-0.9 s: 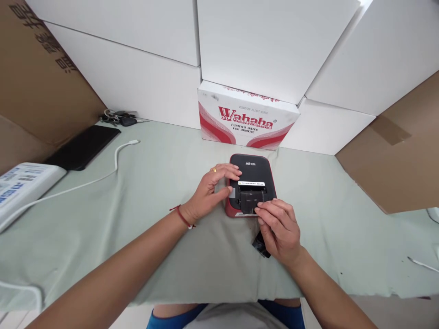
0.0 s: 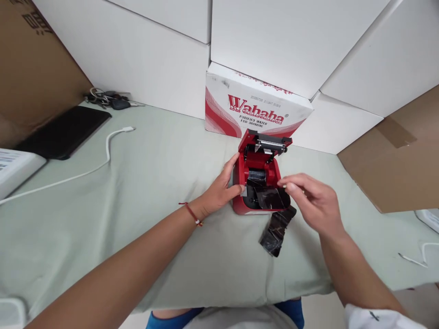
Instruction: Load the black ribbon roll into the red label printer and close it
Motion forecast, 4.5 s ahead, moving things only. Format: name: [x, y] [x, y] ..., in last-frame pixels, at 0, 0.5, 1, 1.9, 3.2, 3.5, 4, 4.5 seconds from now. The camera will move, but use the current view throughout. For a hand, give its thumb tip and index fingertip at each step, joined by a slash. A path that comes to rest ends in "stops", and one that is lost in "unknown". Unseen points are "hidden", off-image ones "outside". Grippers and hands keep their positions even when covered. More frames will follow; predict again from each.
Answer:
black ribbon roll: [259, 180] [262, 182] [309, 213] [309, 219] stops
black ribbon roll with crinkled tail: [279, 227] [279, 227] [279, 227] [263, 177] [260, 179] [260, 192] [258, 196] [259, 198]
left hand: [246, 186]/[242, 151] [245, 185]/[243, 153] [243, 184]/[242, 152] [244, 184]/[243, 152] [242, 150]/[242, 136] [246, 145]/[256, 149] [249, 190]/[257, 170] [246, 191]/[236, 145]
right hand: [284, 186]/[275, 186] [261, 177]/[258, 173] [310, 205]/[306, 203] [268, 175]/[261, 167] [275, 212]/[269, 205] stops

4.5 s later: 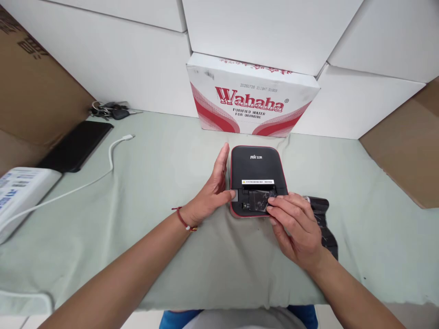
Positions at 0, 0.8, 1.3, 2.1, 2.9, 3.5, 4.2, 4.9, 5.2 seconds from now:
black ribbon roll: [320, 214] [320, 214] [320, 214] [316, 208] [257, 187] [243, 186] [256, 184] [259, 199] [259, 197]
black ribbon roll with crinkled tail: [259, 199] [257, 183] [306, 209] [268, 264] stops
left hand: [239, 193]/[227, 143] [241, 189]/[238, 148] [240, 188]/[237, 144] [238, 188]/[238, 146] [239, 188]/[239, 148] [238, 187]/[240, 150] [234, 129]/[242, 122] [230, 180]/[241, 183] [239, 192]/[243, 176]
right hand: [275, 218]/[264, 210] [261, 174]/[254, 167] [313, 205]/[305, 191] [314, 205]/[304, 196] [258, 169]/[252, 166] [260, 218]/[245, 211] [264, 231]/[250, 221] [268, 228]/[251, 223] [268, 227]/[253, 223]

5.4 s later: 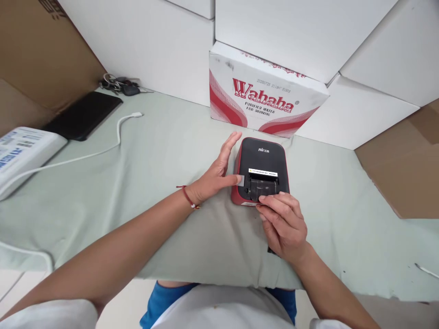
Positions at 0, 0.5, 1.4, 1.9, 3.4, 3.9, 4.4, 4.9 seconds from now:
black ribbon roll: [262, 187] [257, 172] [307, 180] [310, 219] stops
black ribbon roll with crinkled tail: [269, 240] [269, 240] [269, 240] [279, 222] [253, 175] [260, 172] [261, 188] [264, 184]
left hand: [245, 181]/[243, 136] [245, 177]/[244, 138] [244, 176]/[249, 141] [243, 176]/[250, 140] [243, 177]/[250, 140] [242, 131]/[247, 116] [234, 162]/[250, 172] [245, 178]/[250, 171]
right hand: [267, 213]/[255, 208] [277, 207]/[265, 202] [307, 182]/[301, 169] [290, 202]/[286, 194] [265, 212]/[254, 197] stops

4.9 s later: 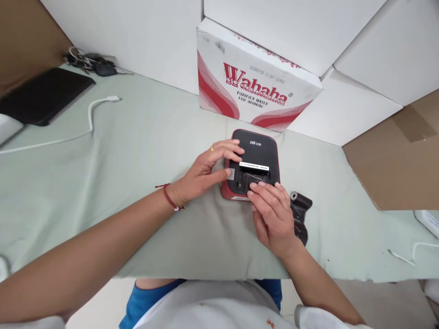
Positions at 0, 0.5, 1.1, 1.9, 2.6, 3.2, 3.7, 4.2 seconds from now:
black ribbon roll: [300, 209] [300, 209] [300, 209] [300, 209] [312, 209] [259, 172] [247, 168] [250, 168]
black ribbon roll with crinkled tail: [254, 180] [250, 168] [250, 171] [262, 226] [256, 239] stops
left hand: [235, 174]/[240, 166] [236, 174]/[234, 131] [236, 172]/[239, 137] [234, 171]/[240, 137] [234, 171]/[241, 138] [234, 170]/[241, 137] [234, 172]/[240, 138] [232, 151]/[235, 135]
right hand: [258, 209]/[246, 196] [258, 208]/[245, 195] [257, 163]/[251, 156] [282, 205]/[281, 200] [307, 209]/[299, 199] [254, 157]/[249, 152] [261, 191]/[254, 180] [257, 210]/[252, 196]

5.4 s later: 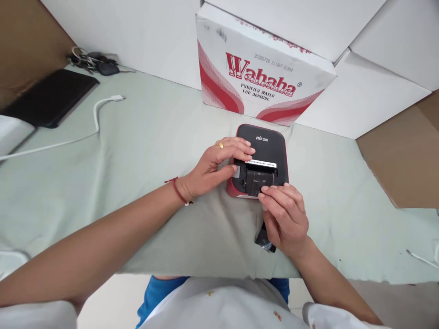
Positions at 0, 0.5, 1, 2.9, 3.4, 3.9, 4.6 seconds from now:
black ribbon roll: [259, 180] [257, 166] [257, 167] [308, 209] [299, 219] stops
black ribbon roll with crinkled tail: [264, 238] [264, 238] [264, 238] [264, 238] [279, 223] [317, 214] [256, 152]
left hand: [243, 170]/[254, 164] [241, 171]/[236, 125] [240, 166]/[242, 133] unknown
right hand: [270, 208]/[256, 194] [269, 207]/[256, 196] [267, 156]/[259, 151] [325, 197]/[317, 195] [276, 202]/[271, 191] [300, 186]/[289, 172] [254, 155]/[246, 147]

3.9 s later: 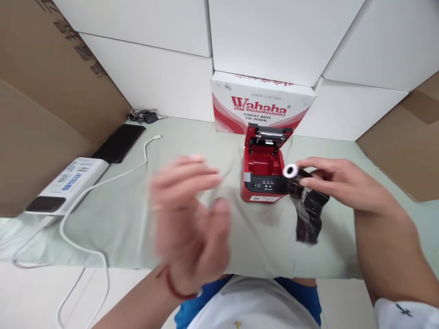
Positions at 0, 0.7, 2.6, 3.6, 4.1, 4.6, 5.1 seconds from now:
black ribbon roll: [307, 213] [307, 213] [307, 213] [307, 213] [307, 213] [316, 192] [265, 169]
black ribbon roll with crinkled tail: [302, 187] [261, 153] [266, 173] [265, 160] [299, 174] [291, 196] [291, 196]
right hand: [300, 180]/[291, 173] [261, 163]/[254, 158] [285, 201]/[264, 198] [264, 169]/[263, 169] [291, 180]/[285, 177] [315, 190]/[311, 193] [265, 161]/[259, 164]

